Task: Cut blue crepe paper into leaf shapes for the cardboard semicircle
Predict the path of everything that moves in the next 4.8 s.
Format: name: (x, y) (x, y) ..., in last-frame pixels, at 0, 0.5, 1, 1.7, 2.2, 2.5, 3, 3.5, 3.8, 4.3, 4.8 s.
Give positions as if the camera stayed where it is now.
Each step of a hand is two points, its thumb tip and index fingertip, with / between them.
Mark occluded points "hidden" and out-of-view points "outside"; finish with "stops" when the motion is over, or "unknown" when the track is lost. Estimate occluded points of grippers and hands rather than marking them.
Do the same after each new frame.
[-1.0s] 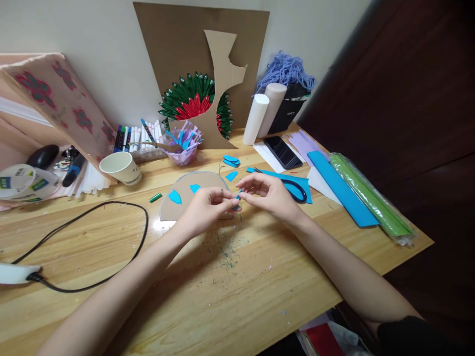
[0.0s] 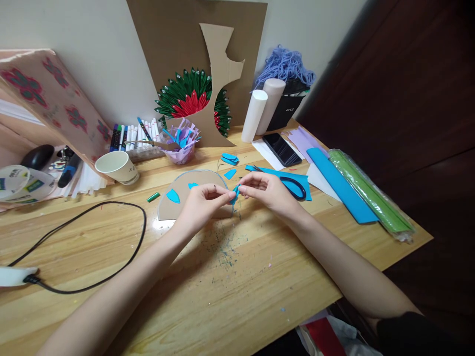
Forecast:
small blue crepe paper leaf: (235, 194) (234, 193) (232, 196) (220, 211) (218, 212) (222, 216) (223, 219) (221, 219) (221, 219) (223, 219) (225, 220)
left hand: (236, 194)/(233, 199) (235, 191)/(232, 196) (235, 190)/(231, 189) (222, 212)/(223, 208) (221, 213)/(220, 212) (223, 214)/(222, 211) (223, 215)/(221, 207) (222, 213)/(220, 206) (221, 213)/(219, 205) (222, 214)/(219, 206) (224, 219)/(221, 211)
right hand: (237, 190)/(239, 188) (237, 189)/(241, 189) (237, 194)/(239, 189) (224, 210)/(221, 208) (225, 211)/(221, 212) (224, 214)/(223, 214) (227, 217)/(227, 219) stops

